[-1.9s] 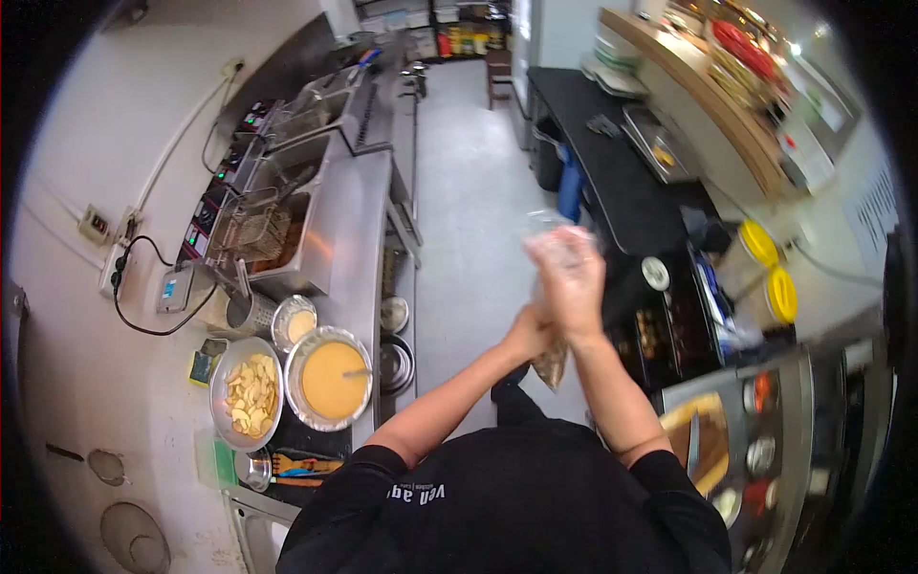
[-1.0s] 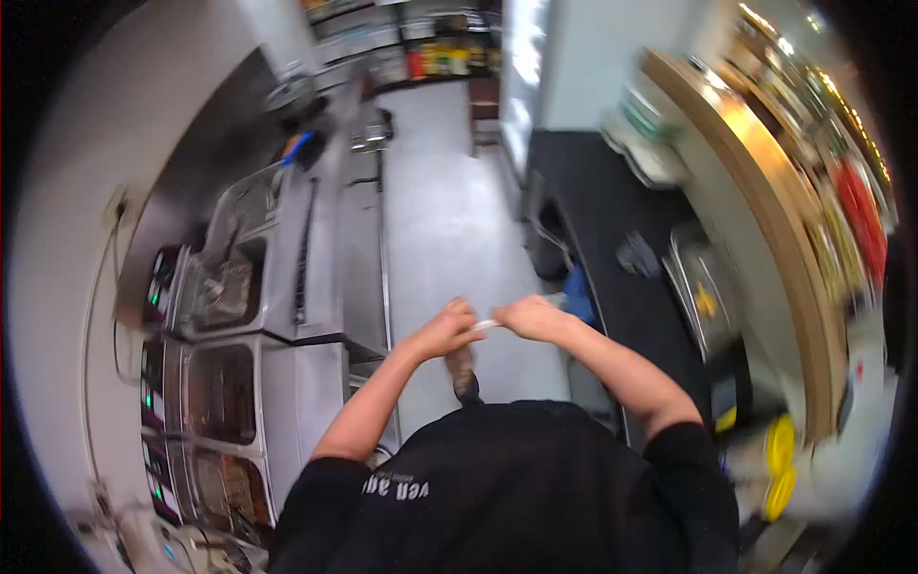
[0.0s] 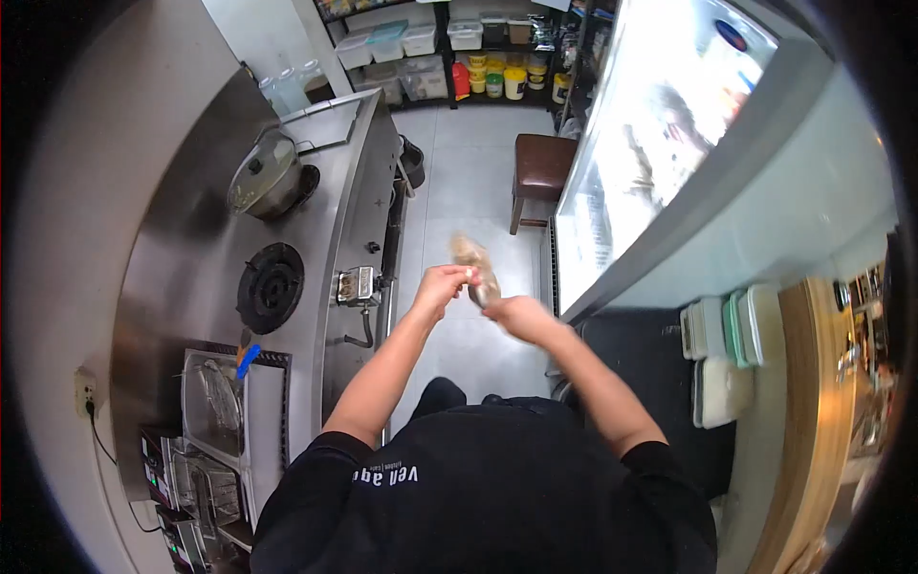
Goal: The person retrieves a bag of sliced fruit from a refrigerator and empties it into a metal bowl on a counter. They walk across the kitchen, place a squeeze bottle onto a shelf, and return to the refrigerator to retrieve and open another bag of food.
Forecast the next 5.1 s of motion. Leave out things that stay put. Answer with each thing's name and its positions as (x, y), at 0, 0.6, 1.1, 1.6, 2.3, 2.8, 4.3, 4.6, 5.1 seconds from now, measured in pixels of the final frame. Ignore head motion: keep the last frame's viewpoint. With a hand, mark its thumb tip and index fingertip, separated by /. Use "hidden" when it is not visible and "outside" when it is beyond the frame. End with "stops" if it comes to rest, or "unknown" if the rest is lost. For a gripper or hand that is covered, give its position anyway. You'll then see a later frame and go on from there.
clear plastic bag of light brown food pieces: (476, 273) (485, 109) (517, 80) (545, 75) (526, 83) (527, 83) (527, 183) (561, 192) (574, 194)
glass refrigerator door: (653, 143) (653, 143) (653, 143) (653, 143) (653, 143) (671, 161) (459, 332) stops
left hand: (473, 276)/(475, 274) (477, 122)/(476, 109) (523, 72)/(524, 65) (548, 64)/(550, 61) (538, 77)/(537, 88) (535, 74)/(538, 85) (540, 180)/(533, 186) (562, 180)/(569, 191) (572, 181)/(576, 190)
right hand: (490, 316)/(494, 316) (497, 106)/(493, 96) (522, 75)/(524, 70) (543, 70)/(547, 72) (552, 51)/(556, 54) (592, 67)/(597, 71) (517, 172)/(519, 200) (551, 179)/(554, 207) (566, 187)/(574, 207)

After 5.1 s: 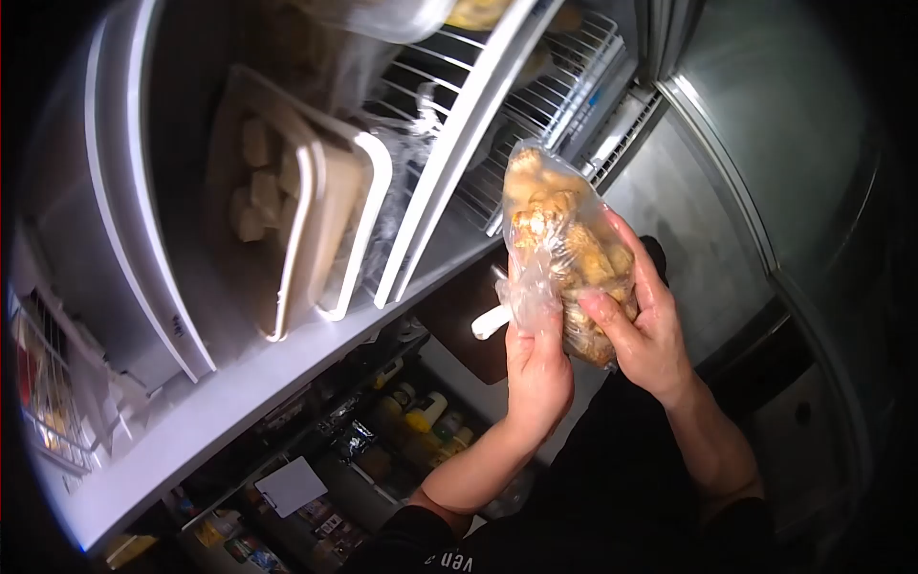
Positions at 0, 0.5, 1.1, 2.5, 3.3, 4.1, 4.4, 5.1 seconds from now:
clear plastic bag of light brown food pieces: (565, 251) (597, 206) hidden hidden hidden hidden hidden hidden
left hand: (535, 294)/(536, 258) (582, 226)/(583, 214) (478, 166)/(478, 162) unknown
right hand: (587, 297)/(605, 213) (614, 215)/(620, 173) (441, 93)/(447, 91) unknown

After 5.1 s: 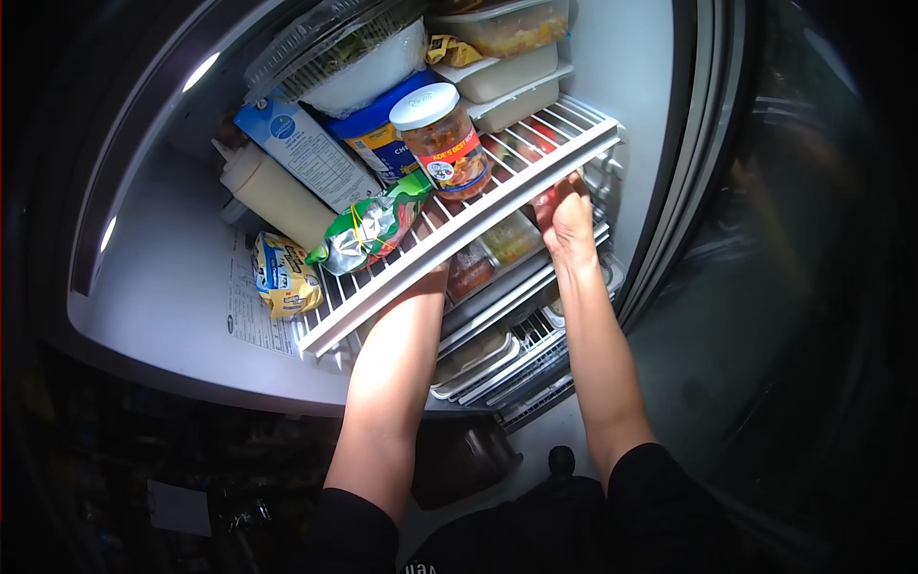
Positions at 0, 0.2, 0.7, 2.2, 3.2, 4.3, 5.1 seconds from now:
glass refrigerator door: (782, 301) (782, 301) (782, 301) (797, 454) (516, 325) (516, 325) hidden
red-topped zip bag of sliced fruit: (528, 161) (549, 174) (594, 285) outside (749, 471) (692, 181) (693, 174)
left hand: (445, 154)/(449, 151) (447, 160)/(450, 156) (524, 285)/(544, 277) outside (773, 423)/(771, 420) (686, 174)/(688, 179) (694, 166)/(697, 172)
right hand: (557, 171)/(550, 157) (595, 187)/(587, 169) (663, 271)/(632, 267) unknown

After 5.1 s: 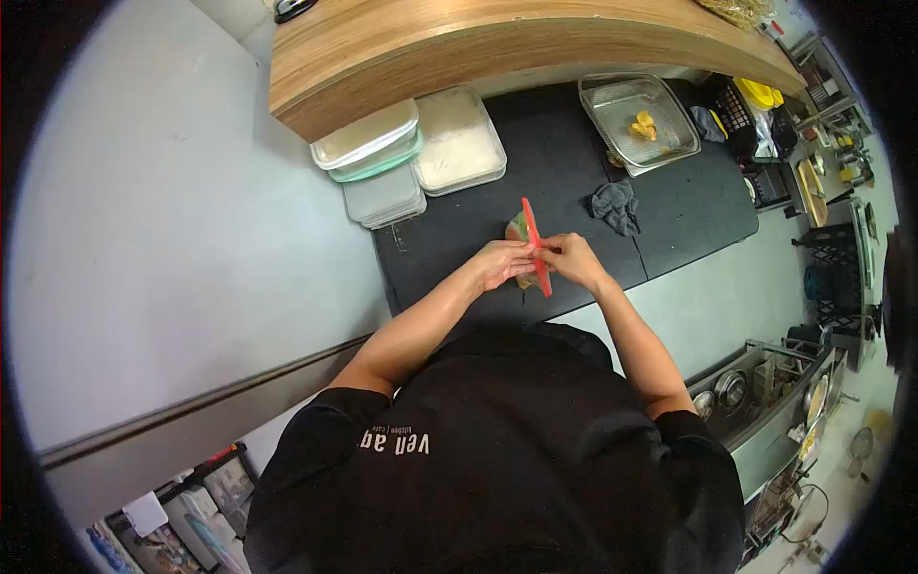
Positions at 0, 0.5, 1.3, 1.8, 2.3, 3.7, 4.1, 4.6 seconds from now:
left hand: (531, 244)/(540, 249) (536, 252)/(537, 260) (512, 240)/(514, 254) (494, 209)/(503, 214) (513, 220)/(519, 222) (497, 220)/(499, 216) (518, 229)/(521, 223) (507, 228)/(506, 228)
right hand: (537, 252)/(539, 250) (541, 261)/(542, 260) (528, 246)/(531, 242) (521, 237)/(529, 223) (538, 238)/(546, 225) outside (532, 225)/(549, 192) (506, 235)/(519, 231)

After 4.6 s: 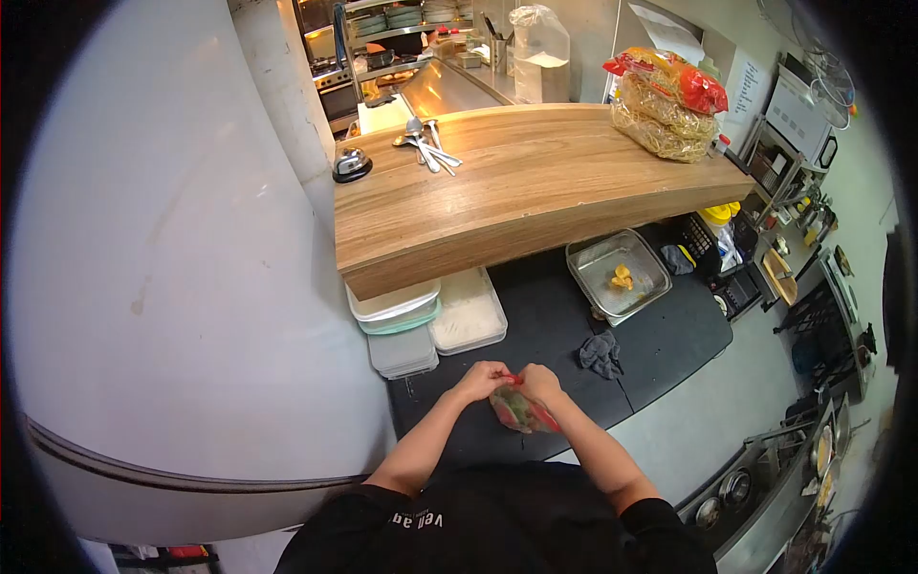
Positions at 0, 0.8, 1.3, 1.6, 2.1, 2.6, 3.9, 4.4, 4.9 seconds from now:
red-topped zip bag of sliced fruit: (521, 406) (512, 404) (507, 405) (507, 405) (509, 406) (506, 402) (500, 398) stops
left hand: (511, 382)/(509, 382) (504, 381)/(498, 378) (503, 389)/(502, 386) (497, 389)/(497, 385) (502, 396)/(502, 389) (489, 402)/(488, 393) (533, 400)/(534, 398) stops
right hand: (510, 387)/(520, 384) (507, 385)/(513, 382) (514, 388)/(518, 387) (520, 389)/(524, 390) (516, 395)/(521, 394) (531, 398)/(537, 397) (543, 404)/(549, 406) stops

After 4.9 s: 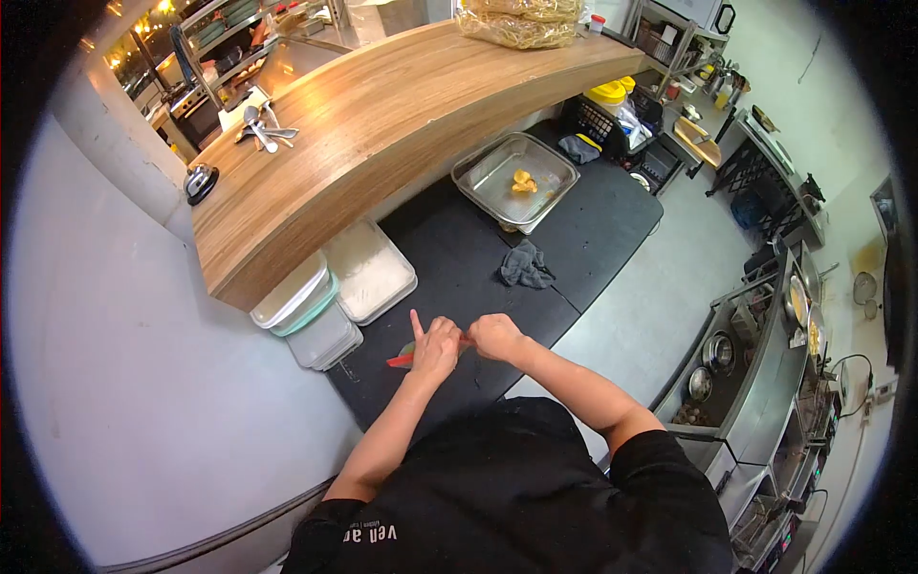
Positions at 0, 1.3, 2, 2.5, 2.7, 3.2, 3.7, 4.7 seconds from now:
red-topped zip bag of sliced fruit: (423, 352) (437, 347) (442, 334) (445, 334) (447, 341) (443, 353) (443, 332) (426, 337)
small yellowish food scrap: (508, 227) (508, 227) (509, 232) (511, 237) (589, 297) hidden hidden hidden
left hand: (457, 344)/(458, 339) (422, 343)/(419, 342) (421, 337)/(411, 335) (424, 333)/(417, 330) (425, 333)/(417, 329) (420, 347)/(416, 339) (420, 323)/(414, 318) (404, 332)/(403, 328)
right hand: (476, 342)/(480, 339) (465, 333)/(463, 331) (509, 245)/(512, 247) (513, 255)/(511, 246) (584, 306)/(588, 299) (488, 406)/(485, 404) (532, 384)/(535, 393) (437, 334)/(437, 328)

